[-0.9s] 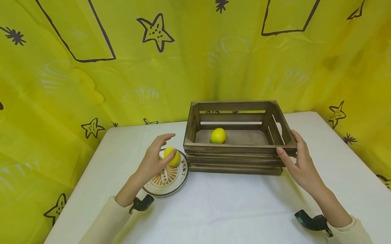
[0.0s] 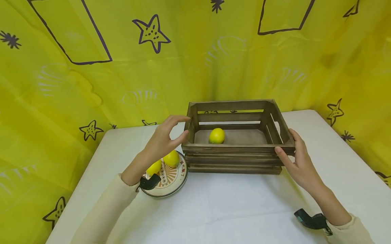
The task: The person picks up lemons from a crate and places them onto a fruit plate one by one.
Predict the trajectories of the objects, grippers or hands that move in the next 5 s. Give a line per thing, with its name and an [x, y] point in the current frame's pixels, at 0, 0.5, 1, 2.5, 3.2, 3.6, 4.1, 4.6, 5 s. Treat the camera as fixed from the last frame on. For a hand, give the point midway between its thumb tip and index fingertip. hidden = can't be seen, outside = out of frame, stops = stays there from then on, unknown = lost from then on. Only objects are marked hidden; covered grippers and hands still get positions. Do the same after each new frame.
left hand: [192, 126] [204, 117] [215, 110] [243, 118] [231, 133] [225, 139] [226, 139] [227, 139] [229, 137]

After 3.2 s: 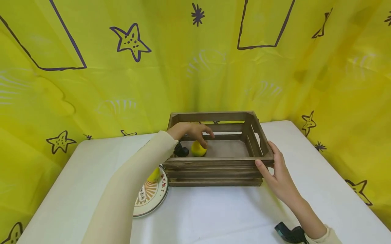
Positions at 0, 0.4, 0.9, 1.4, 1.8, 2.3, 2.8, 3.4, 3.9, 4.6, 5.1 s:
yellow lemon: [199, 148] [200, 147] [201, 147] [202, 147] [203, 145] [207, 141] [211, 129] [199, 124] [190, 122] [153, 127] [134, 153]
left hand: [213, 143] [208, 149] [209, 149] [210, 149] [211, 147] [216, 143] [220, 130] [211, 122] [204, 120] [167, 126] [142, 152]

